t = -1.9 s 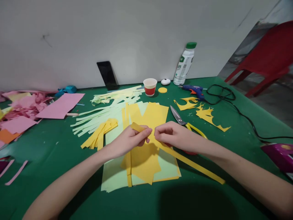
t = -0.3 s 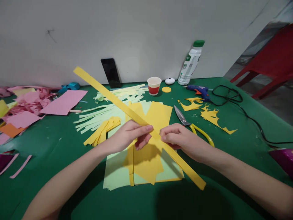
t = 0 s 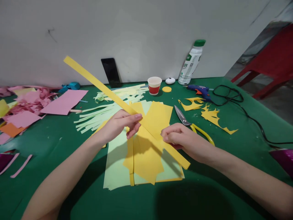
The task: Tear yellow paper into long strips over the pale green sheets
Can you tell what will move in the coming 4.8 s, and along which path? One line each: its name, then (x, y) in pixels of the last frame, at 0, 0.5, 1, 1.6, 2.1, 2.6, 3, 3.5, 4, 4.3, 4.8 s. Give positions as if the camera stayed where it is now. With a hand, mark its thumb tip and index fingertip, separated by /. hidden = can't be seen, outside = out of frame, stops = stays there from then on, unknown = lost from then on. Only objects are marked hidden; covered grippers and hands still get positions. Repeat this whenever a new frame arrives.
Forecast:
long folded yellow paper strip: (130, 110) (113, 97) (151, 132) (150, 130) (132, 111) (125, 105) (141, 107) (170, 117) (160, 123) (158, 128) (155, 136)
left hand: (142, 116)/(135, 136) (127, 102)/(118, 120) (159, 130)/(150, 149) (156, 128)/(151, 146) (134, 108)/(126, 126) (125, 101)/(116, 117) (133, 102)/(138, 118) (168, 151)/(161, 164) (154, 133)/(160, 123) (159, 136)/(162, 118) (164, 140)/(164, 124)
right hand: (164, 141)/(178, 144) (173, 147)/(187, 156) (156, 133)/(166, 144) (160, 138)/(174, 143) (164, 139)/(180, 142) (173, 138)/(191, 143) (156, 128)/(154, 118) (165, 120)/(162, 121) (165, 118)/(169, 126) (160, 131)/(158, 123) (161, 135)/(158, 128)

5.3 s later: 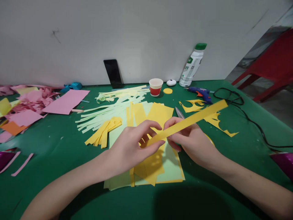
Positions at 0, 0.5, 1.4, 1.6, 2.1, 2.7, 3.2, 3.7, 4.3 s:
long folded yellow paper strip: (164, 134) (159, 139) (149, 149) (146, 148) (142, 147) (163, 146) (144, 146) (146, 144) (155, 146)
left hand: (164, 143)/(162, 133) (162, 139)/(157, 150) (161, 140)/(168, 136) (164, 143)/(169, 135) (162, 142)/(166, 142) (156, 142)/(161, 149) (164, 146)/(162, 150) (156, 136)/(154, 144) (158, 145)/(158, 152)
right hand: (164, 136)/(165, 135) (168, 125)/(174, 134) (164, 135)/(177, 161) (167, 139)/(174, 158) (171, 141)/(171, 142) (194, 155)/(185, 155) (170, 142)/(167, 149) (182, 119)/(188, 128) (167, 145)/(168, 153)

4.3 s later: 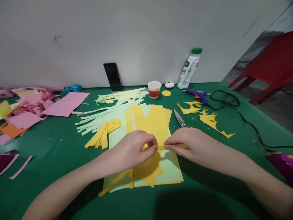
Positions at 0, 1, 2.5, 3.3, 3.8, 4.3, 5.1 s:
long folded yellow paper strip: (153, 147) (165, 124) (165, 143) (179, 137) (173, 136) (180, 146) (187, 137)
left hand: (156, 146)/(156, 152) (131, 125)/(136, 128) (157, 143)/(156, 153) (145, 135)/(148, 140) (141, 131)/(144, 135) (159, 143)/(161, 143) (140, 124)/(143, 126)
right hand: (165, 146)/(166, 153) (192, 126)/(207, 138) (185, 141)/(192, 148) (184, 139)/(197, 150) (174, 140)/(185, 151) (164, 145)/(177, 159) (175, 135)/(186, 147)

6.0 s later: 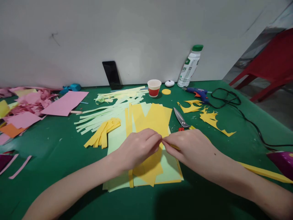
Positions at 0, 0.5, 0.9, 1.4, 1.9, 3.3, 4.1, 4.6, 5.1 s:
long folded yellow paper strip: (181, 149) (187, 138) (181, 138) (174, 137) (157, 130) (136, 126) (154, 141) (148, 140) (146, 141)
left hand: (158, 141)/(158, 142) (142, 121)/(145, 123) (142, 118)/(146, 118) (156, 141)/(155, 147) (137, 129)/(139, 137) (142, 125)/(140, 135) (157, 143)/(152, 146) (154, 142)/(146, 145) unknown
right hand: (167, 142)/(176, 155) (174, 131)/(183, 145) unknown

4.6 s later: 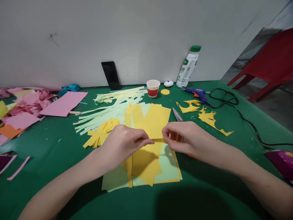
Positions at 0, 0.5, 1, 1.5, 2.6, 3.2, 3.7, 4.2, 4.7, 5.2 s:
long folded yellow paper strip: (146, 140) (144, 141) (142, 141) (143, 129) (155, 137) (163, 118) (168, 134) (169, 134) (171, 125) (162, 117)
right hand: (168, 140)/(169, 146) (185, 110)/(183, 110) (161, 136)/(158, 142) (175, 122)/(175, 126) (165, 140)/(165, 150) unknown

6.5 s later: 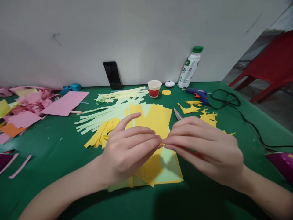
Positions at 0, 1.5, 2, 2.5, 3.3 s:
long folded yellow paper strip: (162, 144) (166, 139) (171, 139) (177, 124) (183, 136)
left hand: (158, 143)/(160, 145) (156, 141)/(156, 149) (159, 147)/(159, 140) (140, 123)/(148, 121) (154, 138)/(154, 147)
right hand: (168, 143)/(163, 148) (162, 138)/(160, 145) (167, 138)/(163, 143) (179, 124)/(180, 130) (175, 136)/(175, 144)

